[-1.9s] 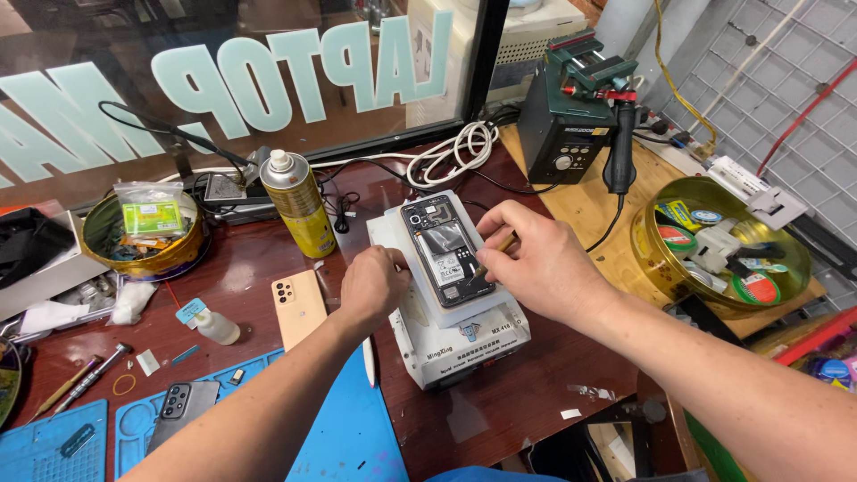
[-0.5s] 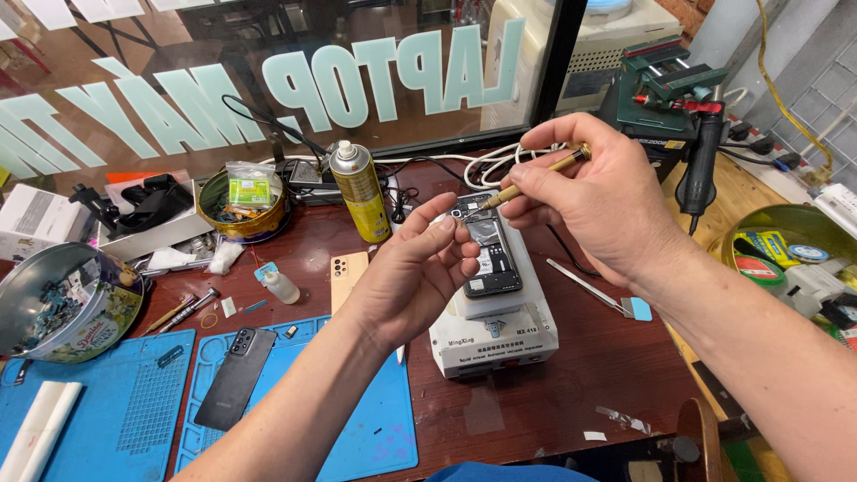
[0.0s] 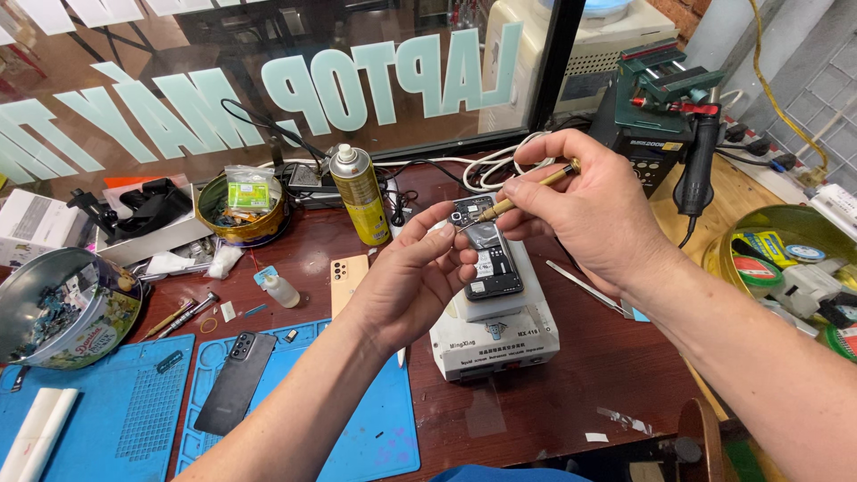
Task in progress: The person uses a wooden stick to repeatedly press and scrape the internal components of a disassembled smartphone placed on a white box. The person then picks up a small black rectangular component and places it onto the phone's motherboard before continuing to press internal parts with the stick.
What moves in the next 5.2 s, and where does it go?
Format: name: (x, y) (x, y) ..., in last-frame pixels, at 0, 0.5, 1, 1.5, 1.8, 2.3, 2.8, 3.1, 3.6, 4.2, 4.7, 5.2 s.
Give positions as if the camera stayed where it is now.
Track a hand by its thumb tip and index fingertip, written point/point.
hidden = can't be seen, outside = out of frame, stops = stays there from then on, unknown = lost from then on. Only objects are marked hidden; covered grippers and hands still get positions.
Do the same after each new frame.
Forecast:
gold precision screwdriver: (520, 195) (519, 200) (504, 238) (498, 250) (497, 249) hidden hidden hidden hidden hidden (512, 255) (522, 219)
left hand: (445, 224)/(454, 203) (458, 240)/(459, 213) (453, 302)/(486, 235) (453, 309)/(482, 240) (476, 291)/(458, 236) (483, 293)/(464, 254) (480, 294)/(449, 266) (478, 293)/(426, 260) (430, 286)/(430, 280) (441, 285)/(439, 284) (426, 286)/(420, 279) (422, 253)/(438, 223)
right hand: (515, 182)/(517, 158) (504, 199)/(497, 171) (493, 254)/(485, 230) (489, 261)/(480, 236) (488, 261)/(504, 245) (484, 259)/(480, 248) (477, 256)/(499, 248) (479, 253)/(495, 233) (479, 254)/(503, 239) (479, 260)/(484, 239) (493, 262)/(496, 236) (522, 212)/(521, 189)

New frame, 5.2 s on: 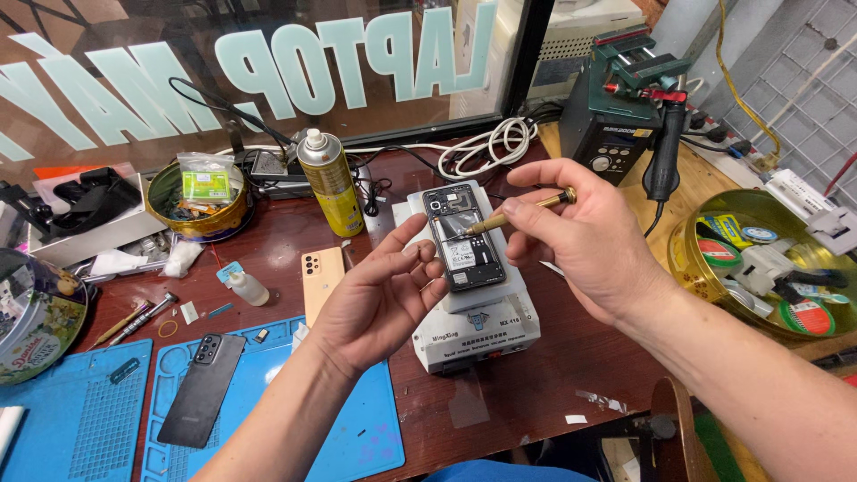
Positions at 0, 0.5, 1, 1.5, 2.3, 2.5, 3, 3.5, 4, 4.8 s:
gold precision screwdriver: (516, 213) (498, 213) (497, 213) (468, 235) (462, 242) hidden hidden hidden hidden (534, 231)
left hand: (411, 251)/(424, 217) (416, 250)/(432, 219) (420, 246)/(429, 219) (442, 277)/(449, 234) (423, 303)/(447, 242) (440, 294)/(435, 235) (458, 292)/(450, 259) stops
right hand: (516, 206)/(513, 182) (491, 204)/(489, 172) (486, 210)/(484, 178) (461, 238)/(449, 214) (454, 251)/(446, 233) (454, 257)/(462, 232) (454, 260)/(460, 239) (454, 259)/(459, 236) (451, 260)/(466, 242) (532, 229)/(539, 186)

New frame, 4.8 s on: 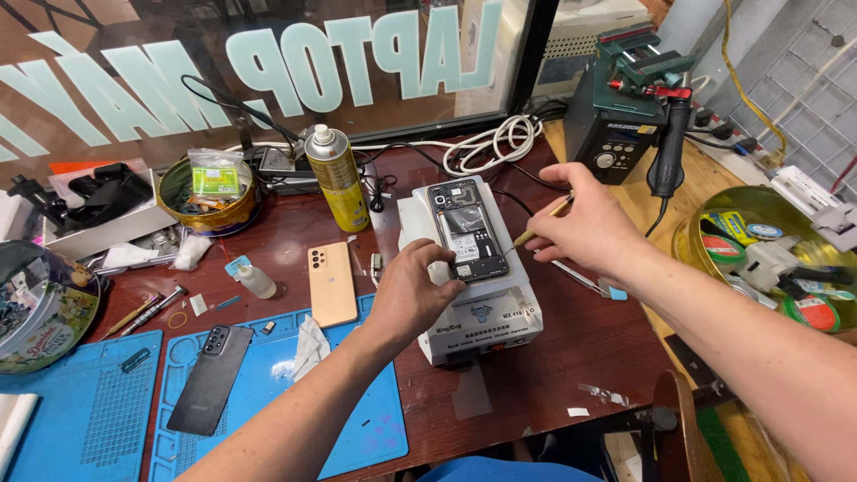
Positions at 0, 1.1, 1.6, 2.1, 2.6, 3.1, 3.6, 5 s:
gold precision screwdriver: (538, 225) (520, 237) hidden hidden hidden hidden (436, 183) (371, 324)
left hand: (462, 286)/(453, 259) (458, 271)/(439, 222) (484, 264)/(463, 226) (477, 258)/(463, 226) (478, 258)/(460, 224) (477, 258)/(462, 231) (434, 207)/(442, 214) (272, 326)/(263, 325)
right hand: (536, 223)/(544, 180) (501, 252)/(498, 225) (492, 236)/(480, 218) (470, 215)/(483, 188) (470, 223)/(472, 202) (487, 223)/(478, 207) (439, 158)/(438, 143) (448, 232)/(468, 188)

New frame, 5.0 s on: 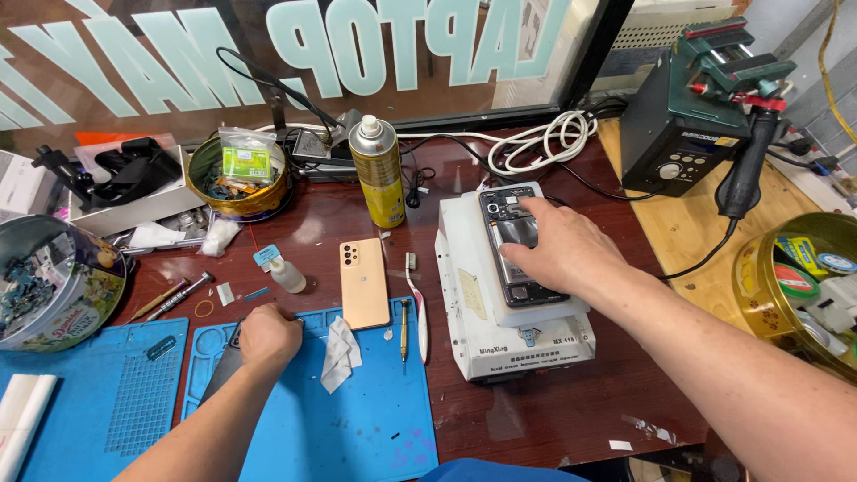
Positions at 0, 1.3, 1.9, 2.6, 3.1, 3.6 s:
small black rectangular component: hidden (413, 269) (401, 254) (341, 248) (339, 250) (341, 242)
small white wipe: (155, 236) (155, 236) (155, 236) (155, 236) (239, 238) (352, 241)
left hand: (298, 323)/(288, 321) (406, 271)/(409, 267) (394, 265)/(396, 260) (192, 255)/(201, 259) (133, 246)/(135, 252) (310, 222)/(333, 235)
right hand: (504, 252)/(527, 202) (411, 262)/(400, 246) (406, 245)/(397, 231) (337, 240)/(335, 238) (334, 242)/(334, 241) (336, 235)/(338, 231)

